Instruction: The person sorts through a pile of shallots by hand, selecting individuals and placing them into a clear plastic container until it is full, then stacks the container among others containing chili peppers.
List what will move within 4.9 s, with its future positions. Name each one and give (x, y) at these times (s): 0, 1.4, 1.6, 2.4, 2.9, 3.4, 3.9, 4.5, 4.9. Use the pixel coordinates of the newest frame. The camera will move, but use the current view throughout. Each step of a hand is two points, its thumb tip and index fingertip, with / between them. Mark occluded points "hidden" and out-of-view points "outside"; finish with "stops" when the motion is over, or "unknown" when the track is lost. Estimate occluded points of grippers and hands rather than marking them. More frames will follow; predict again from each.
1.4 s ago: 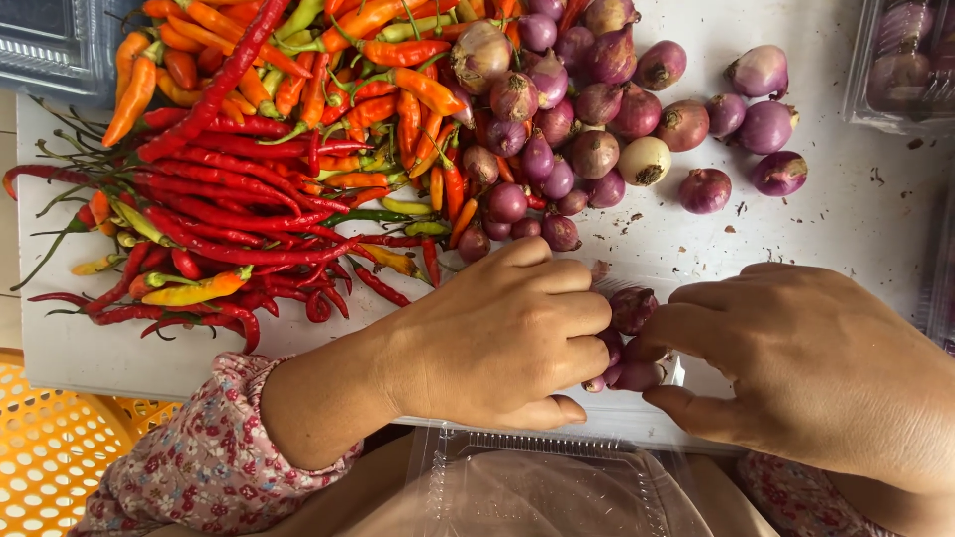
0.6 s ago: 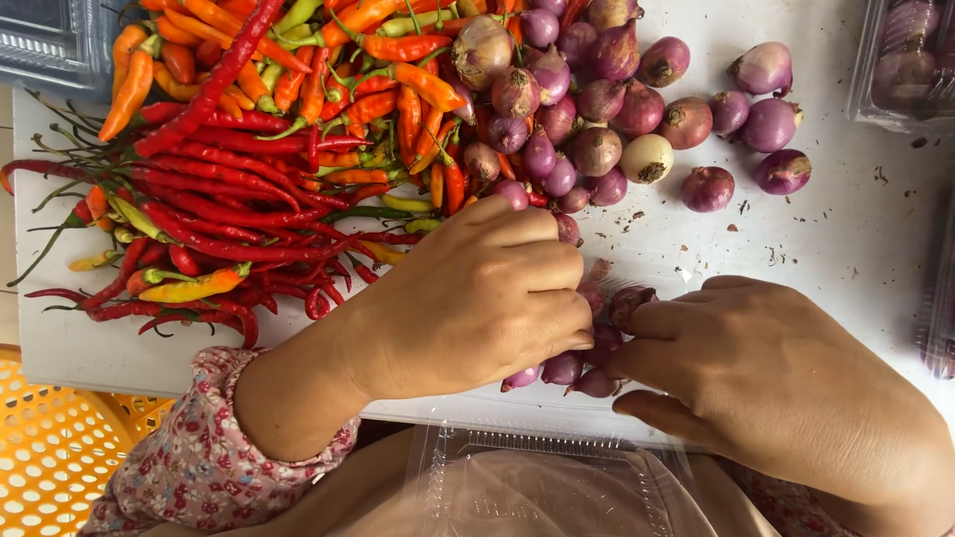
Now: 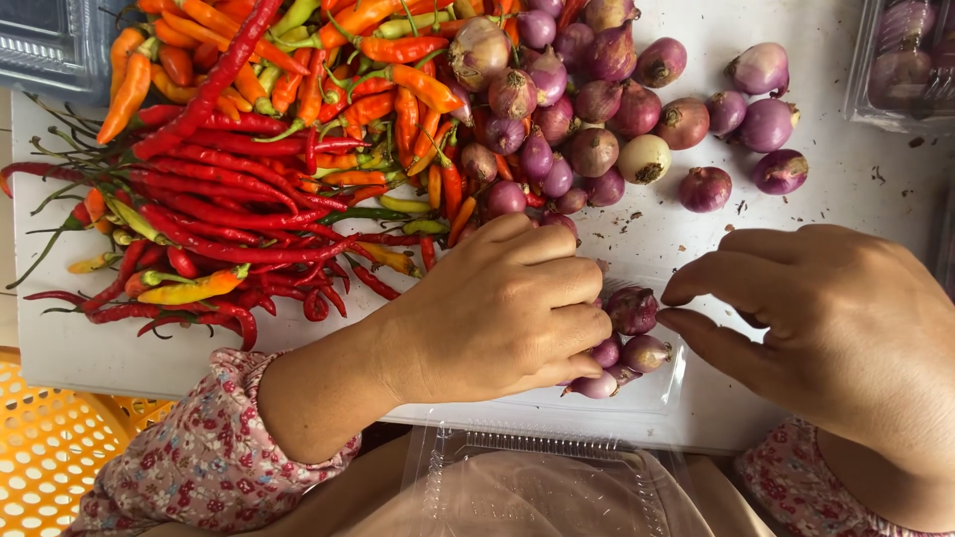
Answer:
left hand: (606, 352)/(562, 334) (552, 218)/(601, 203) (558, 206)/(581, 200) (549, 211)/(579, 214) (559, 232)/(587, 229) (575, 271)/(554, 284) (575, 269)/(553, 282) (554, 226)/(551, 226) (552, 220)/(551, 226)
right hand: (670, 311)/(675, 299) (689, 209)/(699, 183) (687, 179)/(698, 169) (587, 199)/(603, 188) (597, 354)/(570, 327) (545, 372)/(584, 351) (543, 374)/(547, 352) (600, 356)/(589, 307) (540, 362)/(526, 346)

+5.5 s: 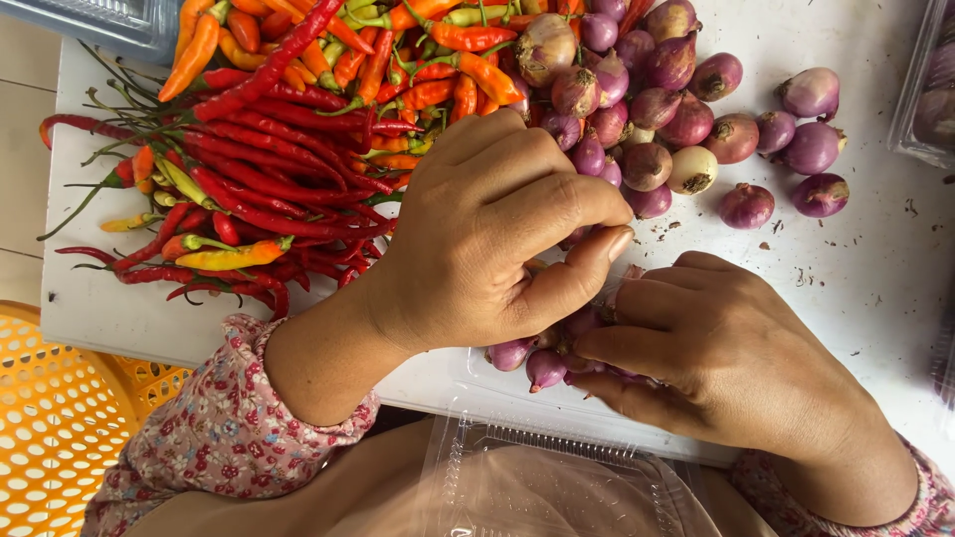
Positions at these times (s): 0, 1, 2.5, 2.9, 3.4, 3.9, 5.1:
small reddish-purple shallot: hidden (620, 238) (611, 227) (619, 235) (629, 269) (629, 244) (627, 250)
left hand: (624, 211)/(618, 223) (577, 250)/(563, 270) (665, 326)/(595, 269) (658, 331)/(609, 271) (589, 247)/(608, 243) (592, 305)/(568, 284) (583, 313)/(587, 302)
right hand: (576, 374)/(564, 355) (624, 263)/(638, 222) (646, 244)/(626, 216) (632, 247)/(628, 211) (645, 295)/(646, 240) (629, 310)/(612, 282) (630, 252)/(620, 218)

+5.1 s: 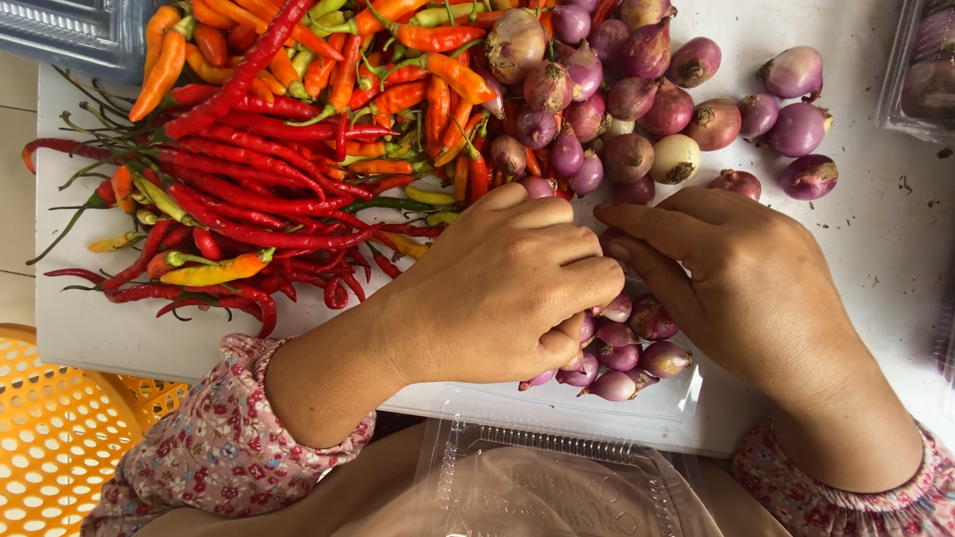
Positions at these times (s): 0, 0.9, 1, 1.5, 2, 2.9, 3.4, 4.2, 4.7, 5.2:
small light purple shallot: (585, 173) (585, 173) (585, 173) (589, 179) (644, 208) (629, 240) (622, 257) (636, 243) stops
small reddish-purple shallot: (615, 243) (608, 226) (581, 215) stops
left hand: (573, 309)/(576, 299) (574, 308)/(566, 296) (572, 304)/(566, 293) (582, 293)/(559, 290) (572, 300)/(559, 287) (588, 298)/(565, 281) (600, 292)/(562, 281) (488, 179)/(499, 169) (496, 168)/(514, 144) (513, 173)/(516, 151)
right hand: (619, 245)/(607, 211) (629, 231)/(621, 217) (634, 220)/(625, 208) (575, 187)/(593, 151) (633, 208)/(664, 200) (597, 388)/(602, 330) (617, 289)/(636, 260) (659, 224)/(644, 200) (644, 243)/(642, 211) (647, 215)/(642, 198)

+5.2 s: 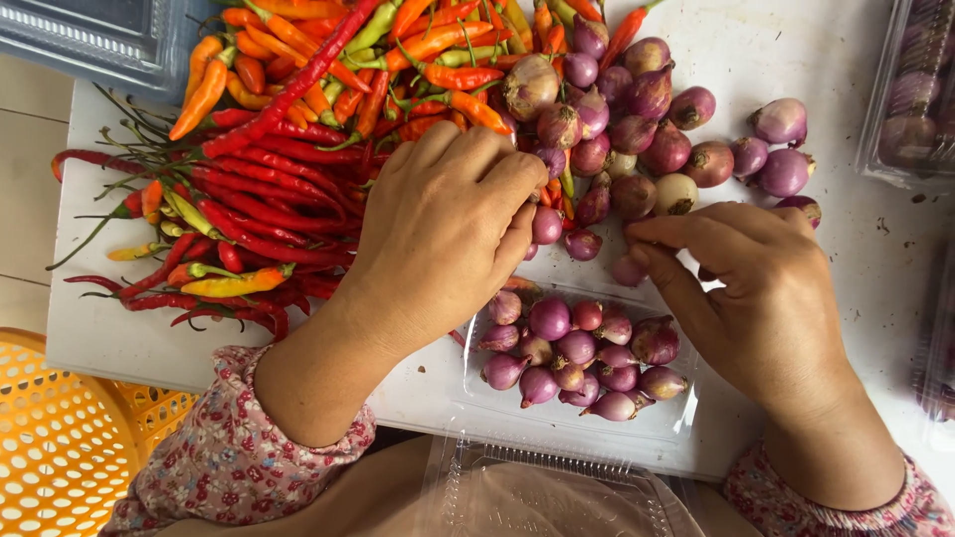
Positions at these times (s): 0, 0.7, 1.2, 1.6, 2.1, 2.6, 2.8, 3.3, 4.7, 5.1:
clear plastic clamshell container of shallots: (579, 367) (579, 367) (579, 367) (579, 367) (579, 367) (579, 367) (579, 367) (579, 367) (603, 384) (950, 327)
round purple shallot: (549, 160) (554, 165) (558, 169) (623, 264) (550, 344) hidden hidden hidden hidden hidden
left hand: (525, 204)/(530, 185) (559, 170)/(578, 131) (530, 159)/(546, 120) (565, 201)/(563, 177) (568, 205)/(570, 179) (568, 199)/(574, 175) (569, 203)/(575, 180) (629, 384)/(579, 341) (519, 432)/(473, 309) (844, 368)/(844, 176)
right hand: (646, 247)/(642, 231) (631, 186)/(631, 146) (547, 184)/(553, 132) (623, 296)/(608, 249) (552, 369)/(539, 325) (514, 363)/(497, 330) (514, 362)/(495, 331) (737, 421)/(708, 409) (722, 430)/(722, 403) (954, 417)/outside

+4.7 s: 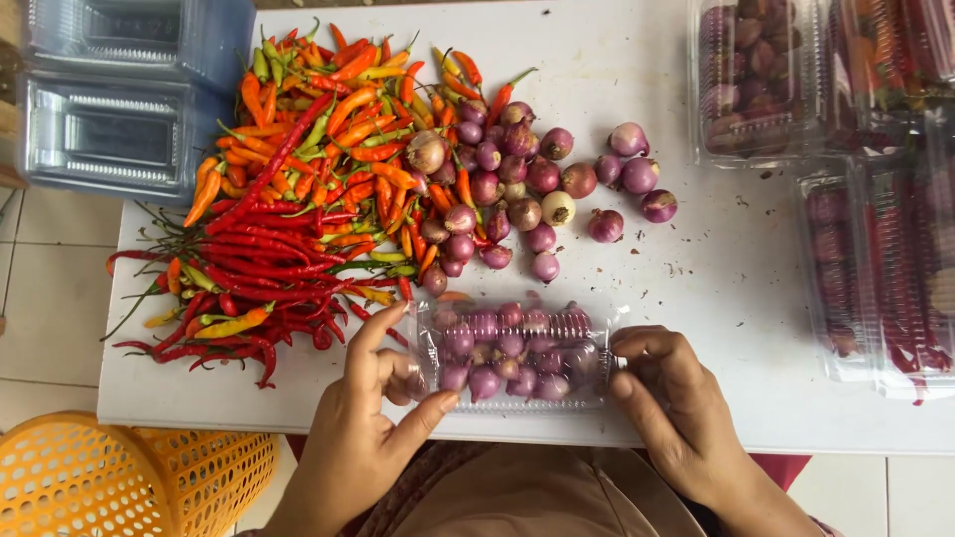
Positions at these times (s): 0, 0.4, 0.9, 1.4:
clear plastic clamshell container of shallots: (512, 354) (667, 241) (751, 70) (780, 30)
left hand: (449, 401)/(399, 307) (572, 270)/(523, 155) (732, 30)/outside (801, 22)/outside
right hand: (622, 380)/(620, 359) (758, 321)/(809, 296) (769, 172)/(823, 168) (745, 148)/(815, 93)

